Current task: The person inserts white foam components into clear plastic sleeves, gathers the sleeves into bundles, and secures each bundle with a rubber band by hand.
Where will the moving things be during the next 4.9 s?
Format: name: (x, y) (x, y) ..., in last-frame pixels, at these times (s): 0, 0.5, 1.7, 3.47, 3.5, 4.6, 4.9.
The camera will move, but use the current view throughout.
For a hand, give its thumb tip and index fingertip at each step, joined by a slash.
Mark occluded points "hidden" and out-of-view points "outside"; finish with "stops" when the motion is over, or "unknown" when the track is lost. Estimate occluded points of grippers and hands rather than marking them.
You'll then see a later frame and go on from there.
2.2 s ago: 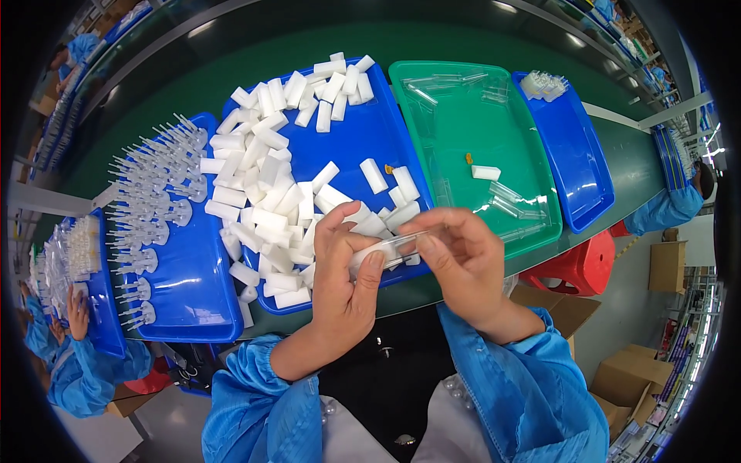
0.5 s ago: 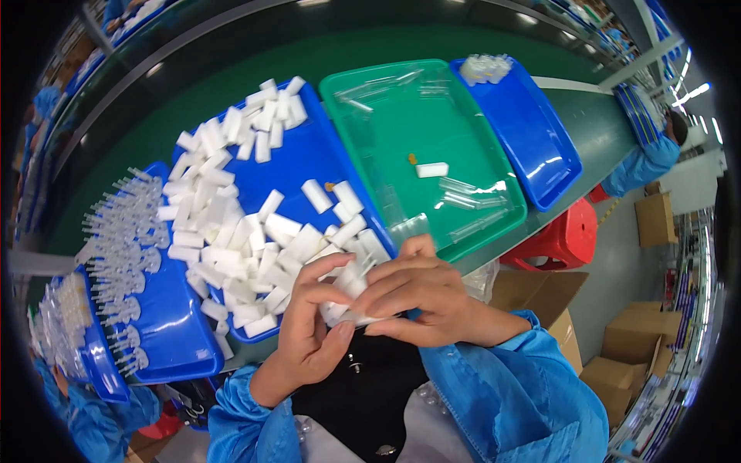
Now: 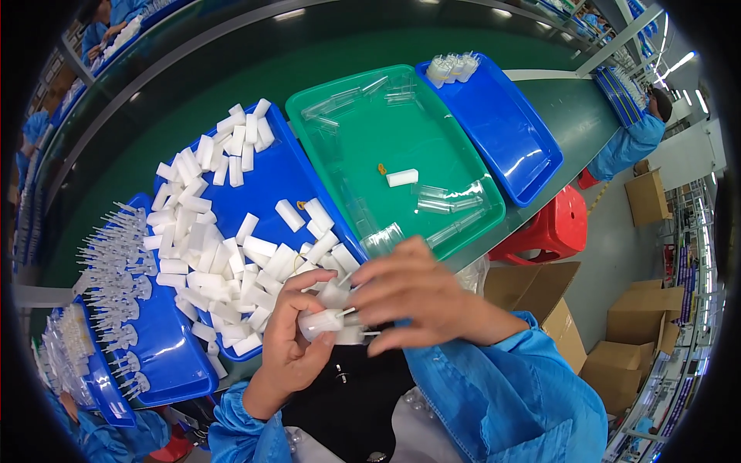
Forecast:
bundle of white foam pieces in clear sleeves: (329, 318) (304, 307) (293, 287) (297, 281) (297, 280) (291, 298) (299, 295)
clear plastic sleeve: (434, 205) hidden (319, 266) (317, 270) (317, 269) (311, 307) (311, 307)
left hand: (331, 332)/(320, 310) (315, 308)/(296, 297) (306, 294)/(292, 280) (309, 295)/(296, 281) (310, 296)/(295, 279) (304, 313)/(293, 297) (306, 307)/(300, 296)
right hand: (367, 327)/(368, 311) (428, 208)/(418, 188) (332, 270)/(320, 243) (331, 274)/(325, 255) (329, 274)/(325, 256) (325, 314)/(310, 296) (336, 305)/(314, 294)

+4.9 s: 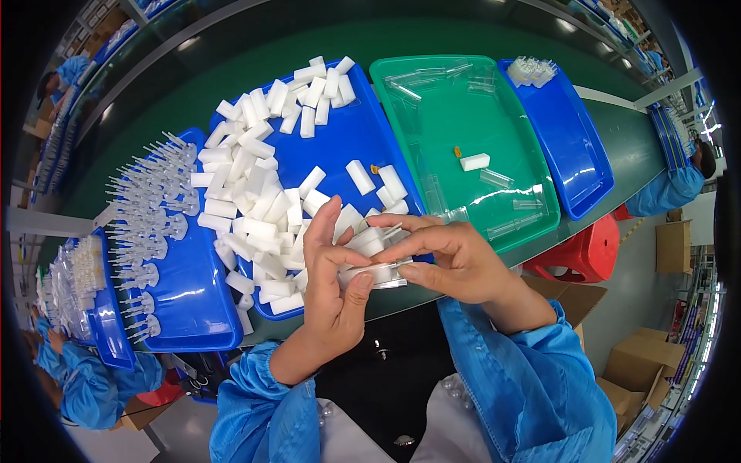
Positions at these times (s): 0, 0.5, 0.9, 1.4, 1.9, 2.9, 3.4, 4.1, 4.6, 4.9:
bundle of white foam pieces in clear sleeves: (366, 259) (372, 261) (375, 264) (370, 274) (369, 260) (360, 250) (366, 251) (357, 252) (362, 249) (366, 249)
clear plastic sleeve: (527, 205) (527, 205) (527, 205) (527, 205) (526, 205) (414, 219) (404, 230) (401, 234) (405, 238) (408, 234)
left hand: (371, 274)/(365, 261) (381, 277)/(376, 265) (385, 280)/(372, 254) (378, 294)/(374, 272) (377, 274)/(362, 257) (372, 264)/(361, 243) (379, 267)/(368, 246) (373, 258)/(361, 243) (379, 258)/(372, 248) (382, 260)/(372, 246)
right hand: (403, 277)/(383, 261) (406, 283)/(399, 269) (409, 278)/(404, 273) (414, 292)/(401, 293) (527, 213)/(524, 197) (426, 215)/(416, 192) (408, 230)/(398, 188) (410, 240)/(401, 207) (415, 242)/(411, 212) (417, 236)/(411, 207)

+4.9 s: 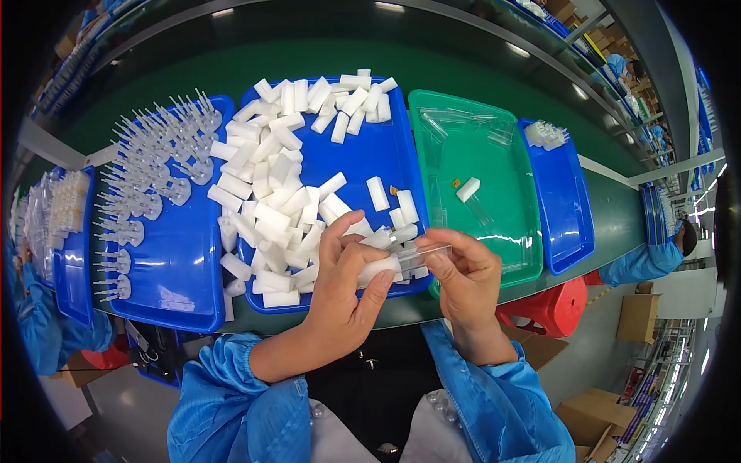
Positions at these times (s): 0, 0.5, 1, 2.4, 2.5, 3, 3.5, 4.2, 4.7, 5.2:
bundle of white foam pieces in clear sleeves: (377, 262) (381, 265) (386, 266) (378, 354) (379, 356) (357, 348) (312, 309) (307, 298) (328, 304) (314, 295)
clear plastic sleeve: (421, 256) (427, 264) (399, 282) hidden hidden hidden hidden hidden hidden hidden
yellow rubber band: hidden hidden hidden hidden hidden hidden hidden hidden (356, 296) (418, 256)
left hand: (390, 275)/(385, 260) (397, 286)/(381, 241) (407, 311)/(361, 234) (377, 372)/(394, 344) (376, 373)/(393, 346) (360, 363)/(372, 335) (334, 312)/(326, 294) (337, 303)/(325, 283) (360, 303)/(346, 282) (354, 298)/(339, 276)
right hand: (427, 260)/(426, 233) (428, 268)/(430, 251) (396, 289)/(396, 269) (395, 275)/(385, 257) (389, 288)/(385, 277) (391, 263)/(387, 258) (392, 269)/(393, 265) (366, 287)/(359, 287) (370, 301)/(371, 297) (429, 263)/(432, 258)

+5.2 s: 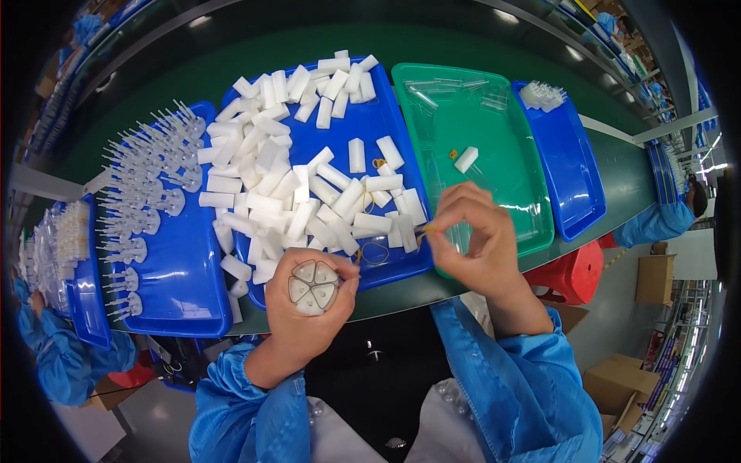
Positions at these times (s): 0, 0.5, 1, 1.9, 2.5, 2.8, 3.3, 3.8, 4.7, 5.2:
bundle of white foam pieces in clear sleeves: (314, 287) (342, 283) (316, 327) (347, 270) (374, 273) (400, 312) (371, 268) (372, 256) (372, 245) (372, 242)
clear plastic sleeve: (480, 181) (480, 181) (480, 181) (480, 181) (480, 181) (480, 181) (480, 181) (469, 193) (431, 232) (419, 231)
yellow rubber band: (421, 234) (396, 277) (422, 325) (393, 268) (403, 287) (435, 292) (466, 249) (487, 216) stops
left hand: (356, 286)/(337, 265) (388, 293)/(369, 267) (343, 383)/(350, 352) (379, 279)/(289, 181) (380, 285)/(336, 188) (405, 322)/(402, 237) (388, 295)/(374, 249) (384, 279)/(359, 247) (387, 275)/(377, 252) (385, 270)/(376, 244)
right hand: (430, 241)/(432, 236) (411, 269)/(415, 266) (499, 296)/(479, 308) (482, 263)/(458, 220) (450, 290)/(420, 290) (483, 291)/(476, 310) (486, 213)/(485, 212) (479, 187)/(478, 165) (441, 232)/(435, 177) (422, 241)/(421, 190)

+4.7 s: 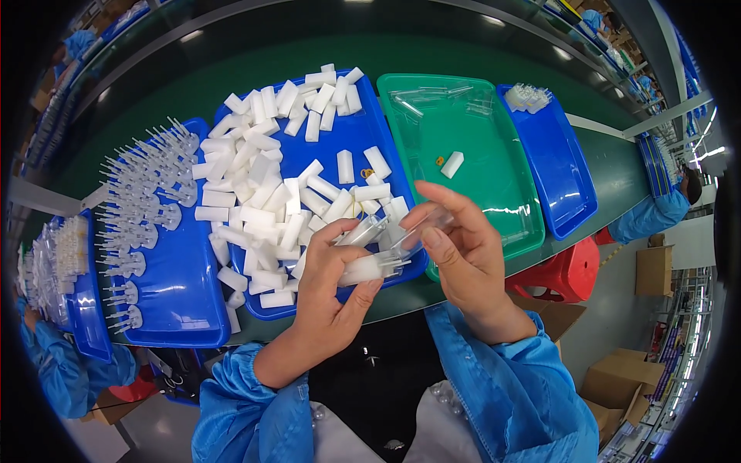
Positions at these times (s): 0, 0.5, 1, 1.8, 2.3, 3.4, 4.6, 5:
clear plastic sleeve: (417, 236) (406, 236) (402, 240) (400, 248) (397, 245) (406, 246) (404, 247) (398, 246)
left hand: (378, 280)/(368, 259) (377, 276)/(367, 251) (373, 270)/(361, 247) (364, 264)/(360, 249) (365, 264)/(361, 248) (366, 271)/(361, 248) (367, 269)/(357, 247) (363, 265)/(353, 247)
right hand: (428, 236)/(421, 183) (410, 246)/(408, 197) (408, 245)/(400, 211) (402, 254)/(398, 225) (401, 252)/(392, 221) (413, 249)/(404, 225) (407, 254)/(405, 227) (400, 254)/(400, 230)

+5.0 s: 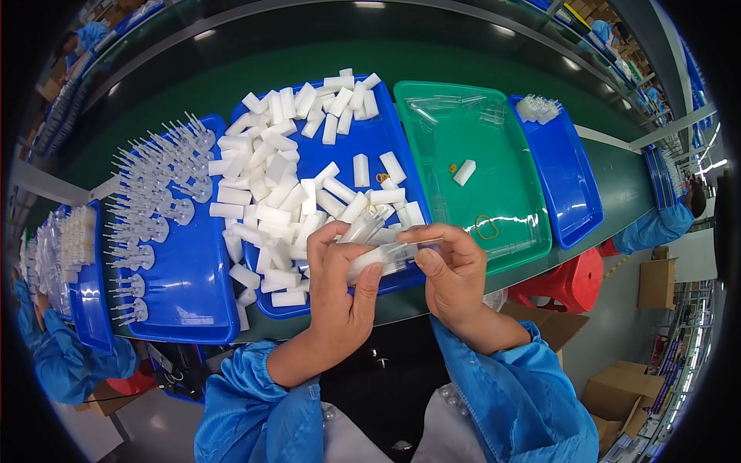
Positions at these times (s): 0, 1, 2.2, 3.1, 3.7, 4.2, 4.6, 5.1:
bundle of white foam pieces in clear sleeves: (367, 248) (366, 246) (361, 244) (374, 248) (374, 245) (383, 253) (408, 263) (396, 277)
clear plastic sleeve: (412, 249) (432, 234) (406, 242) (399, 255) (406, 246) (393, 267) hidden hidden
left hand: (377, 266)/(368, 249) (375, 263)/(365, 249) (370, 258)/(360, 246) (377, 262)/(373, 253) (383, 272)/(373, 245) (353, 351)/(343, 220) (349, 348)/(351, 218) (376, 260)/(399, 239)
right hand: (414, 256)/(414, 234) (437, 235)/(441, 204) (413, 245)/(410, 221) (413, 258)/(416, 239) (411, 255)/(411, 237) (394, 269)/(392, 252) (418, 286)/(413, 263) (388, 316)/(393, 236)

